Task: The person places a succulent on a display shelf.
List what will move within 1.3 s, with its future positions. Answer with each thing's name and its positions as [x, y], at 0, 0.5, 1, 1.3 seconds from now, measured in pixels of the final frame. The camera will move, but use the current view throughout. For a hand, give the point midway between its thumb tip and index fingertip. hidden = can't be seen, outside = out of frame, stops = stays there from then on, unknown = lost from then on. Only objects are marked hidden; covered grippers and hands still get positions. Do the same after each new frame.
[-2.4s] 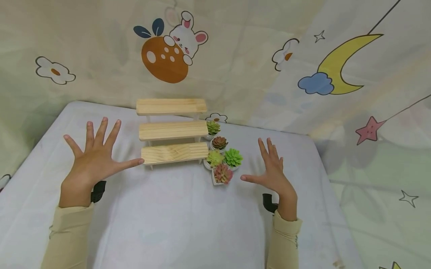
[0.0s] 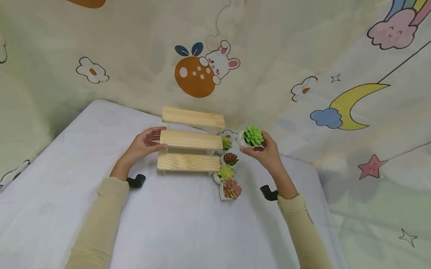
bright green succulent in round white pot: [251, 137] [209, 111] [190, 106] hidden
right hand: [248, 140] [207, 114] [188, 108] unknown

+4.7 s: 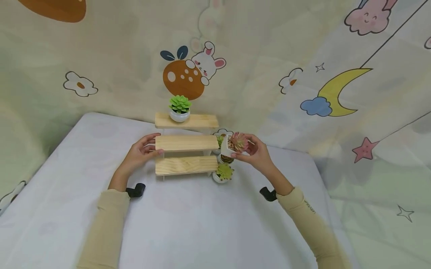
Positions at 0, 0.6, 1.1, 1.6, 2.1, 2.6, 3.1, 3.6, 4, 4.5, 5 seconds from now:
pink succulent in square white pot: [235, 143] [207, 114] [202, 111] stops
yellow-green succulent in round white pot: [223, 173] [223, 173] [223, 173] [223, 173] [223, 173] [223, 173] [224, 173] [224, 174] [231, 174] [229, 162] [198, 143]
right hand: [237, 147] [210, 115] [209, 112] [221, 122] [234, 150] [230, 174] [225, 176] [227, 176] [233, 176] [231, 164] [201, 145]

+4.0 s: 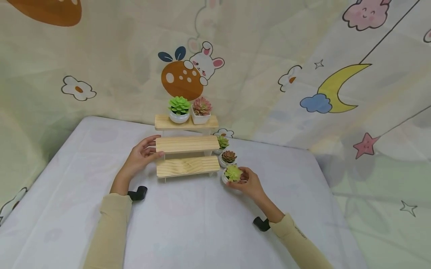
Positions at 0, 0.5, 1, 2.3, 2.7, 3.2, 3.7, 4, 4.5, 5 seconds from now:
yellow-green succulent in round white pot: [232, 174] [230, 162] [198, 144] [180, 138] stops
reddish-brown succulent in round white pot: [228, 158] [228, 158] [228, 158] [228, 158] [228, 158] [229, 157] [233, 155] [228, 144] [206, 138] [202, 138]
right hand: [234, 176] [232, 164] [201, 145] [219, 151] [230, 154] [228, 159] [231, 156] [227, 145] [205, 137] [204, 139]

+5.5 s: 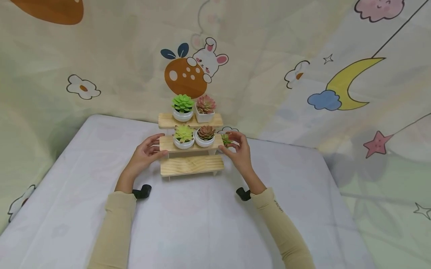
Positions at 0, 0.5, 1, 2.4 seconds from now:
olive green succulent in round white pot: [226, 140] [226, 140] [227, 142] [216, 159]
right hand: [227, 139] [235, 142] [226, 145] [218, 159]

